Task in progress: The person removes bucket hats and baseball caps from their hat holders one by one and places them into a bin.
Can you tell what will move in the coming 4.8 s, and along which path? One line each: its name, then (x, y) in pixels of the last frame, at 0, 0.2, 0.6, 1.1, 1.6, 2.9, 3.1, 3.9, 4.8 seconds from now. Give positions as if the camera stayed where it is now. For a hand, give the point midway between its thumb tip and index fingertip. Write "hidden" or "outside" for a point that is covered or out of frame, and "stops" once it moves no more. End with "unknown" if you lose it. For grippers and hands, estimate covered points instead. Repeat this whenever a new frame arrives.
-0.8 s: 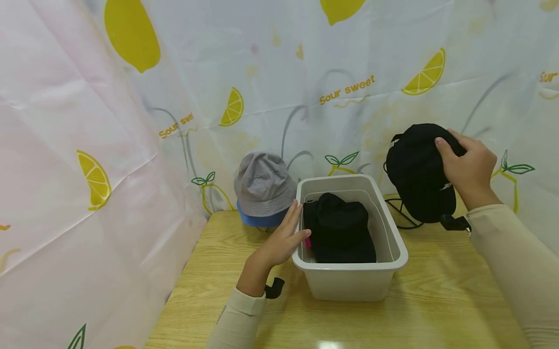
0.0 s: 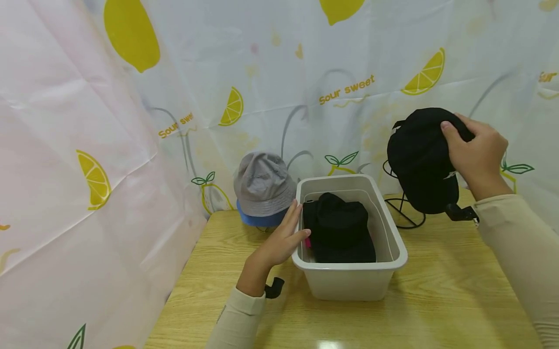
black baseball cap with white letter logo: (425, 157) (423, 154) (420, 147) (412, 144) (401, 141) (356, 157) (352, 159) (341, 177) (343, 199)
right hand: (449, 116) (449, 111) (446, 102) (435, 96) (425, 93) (369, 122) (365, 125) (352, 143) (348, 155)

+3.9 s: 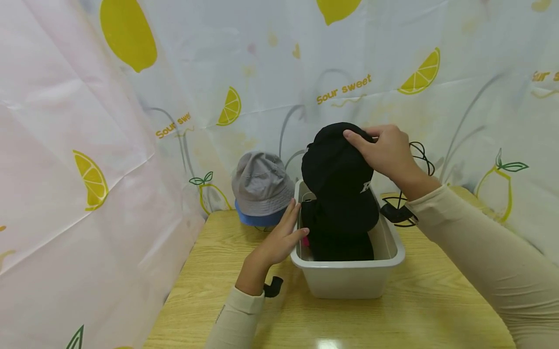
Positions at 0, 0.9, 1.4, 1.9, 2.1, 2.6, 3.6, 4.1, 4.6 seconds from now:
black baseball cap with white letter logo: (339, 176) (341, 198) (337, 208) (335, 212) (334, 215) (333, 218) (333, 222) stops
right hand: (349, 142) (346, 155) (341, 166) (333, 168) (329, 171) (322, 177) (318, 195) (317, 201) (317, 205)

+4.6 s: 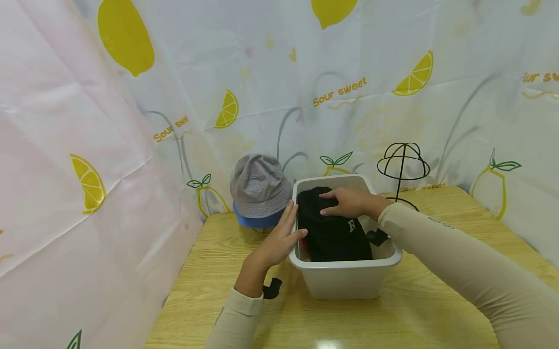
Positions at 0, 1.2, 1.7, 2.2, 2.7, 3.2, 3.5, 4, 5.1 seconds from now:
right hand: (315, 205) (327, 219) (332, 213) (327, 203) (335, 196) (354, 190) (360, 192) (364, 198) (370, 204)

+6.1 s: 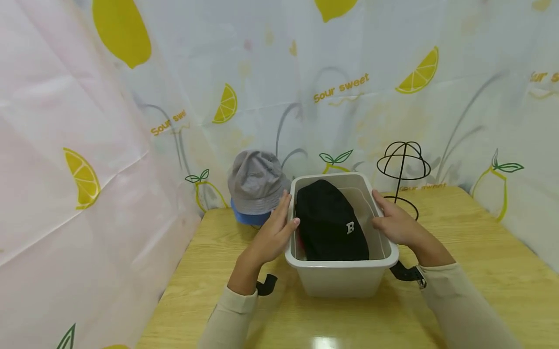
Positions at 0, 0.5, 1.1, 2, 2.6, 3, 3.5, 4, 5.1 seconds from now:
gray bucket hat: (258, 182) (258, 182) (258, 182) (258, 182) (258, 182) (263, 186) (264, 185) (264, 179) (269, 160)
left hand: (289, 206) (282, 185) (265, 155) (246, 140) (241, 149) (244, 154) (245, 156) (244, 149) (243, 124)

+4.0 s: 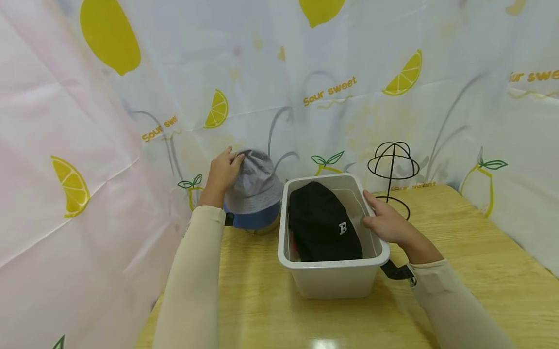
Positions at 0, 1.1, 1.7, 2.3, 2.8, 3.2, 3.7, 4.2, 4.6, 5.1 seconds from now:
gray bucket hat: (254, 181) (257, 161) (278, 161) (296, 166) (309, 176) (316, 185) (322, 198) (325, 203) (327, 209) (325, 216)
left hand: (236, 153) (234, 128) (259, 131) (281, 128) (298, 136) (310, 145) (319, 159) (323, 164) (325, 170) (324, 183)

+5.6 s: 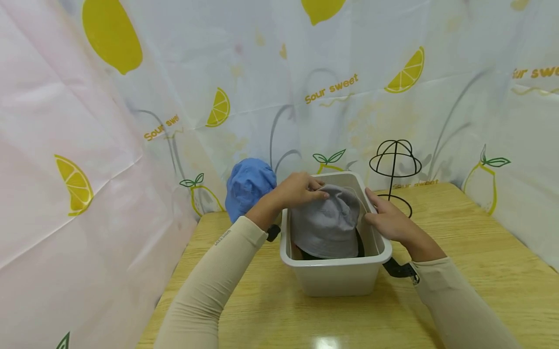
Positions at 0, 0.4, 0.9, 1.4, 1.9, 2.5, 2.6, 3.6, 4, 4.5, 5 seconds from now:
left hand: (314, 198) (310, 203) (312, 211) (321, 224) (331, 225) (331, 234) (331, 235) (331, 220) (325, 207) (314, 186) (296, 166)

